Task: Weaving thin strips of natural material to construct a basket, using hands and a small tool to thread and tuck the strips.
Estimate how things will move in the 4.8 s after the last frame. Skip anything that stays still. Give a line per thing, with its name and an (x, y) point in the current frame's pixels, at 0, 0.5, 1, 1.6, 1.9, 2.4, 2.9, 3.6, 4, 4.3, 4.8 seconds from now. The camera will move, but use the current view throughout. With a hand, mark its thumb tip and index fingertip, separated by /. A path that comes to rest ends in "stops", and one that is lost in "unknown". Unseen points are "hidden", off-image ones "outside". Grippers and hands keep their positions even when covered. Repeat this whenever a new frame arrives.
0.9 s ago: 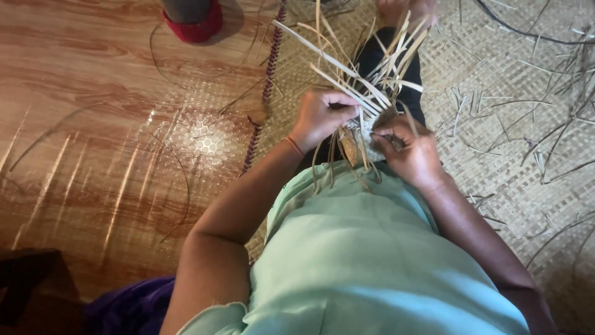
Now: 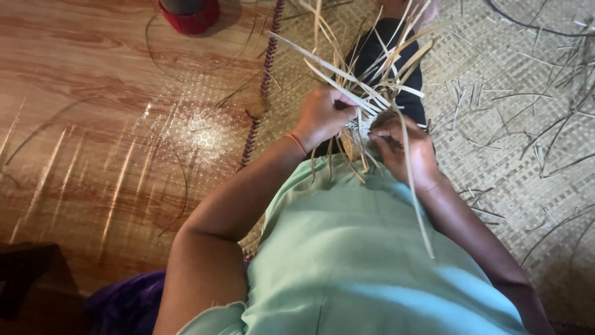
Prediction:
small thin metal weaving tool: (378, 136) (382, 133) (384, 133) (383, 133) (383, 132) (385, 131) (378, 122) (375, 123) (374, 123) (377, 124) (388, 127)
left hand: (355, 113)/(355, 104) (362, 111)/(362, 103) (366, 109)/(370, 102) (363, 112)/(366, 104) (364, 115)/(366, 108) (358, 111)/(362, 111) (354, 117)/(359, 114) (361, 123)/(360, 117) (363, 122)/(361, 119) (365, 123)/(363, 120) (355, 119)/(357, 116)
right hand: (369, 134)/(371, 133) (376, 132)/(377, 131) (380, 133)/(381, 130) (378, 133)/(379, 130) (379, 131)/(381, 130) (378, 132)/(380, 129) (392, 131)/(383, 126) (399, 137)/(381, 127) (407, 135)/(382, 128) (410, 140)/(385, 128) (417, 147)/(395, 130)

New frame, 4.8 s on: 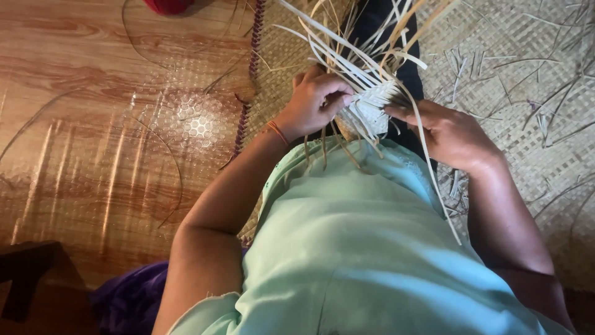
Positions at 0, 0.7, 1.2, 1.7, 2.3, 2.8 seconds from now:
left hand: (348, 101)/(350, 98) (355, 112)/(348, 106) (355, 106)/(345, 109) (351, 110)/(349, 109) (345, 105)/(344, 103) (348, 103)/(343, 100)
right hand: (414, 127)/(390, 111) (420, 126)/(392, 112) (420, 129)/(390, 114) (417, 131)/(391, 115) (414, 142)/(411, 129) (395, 120)/(401, 113)

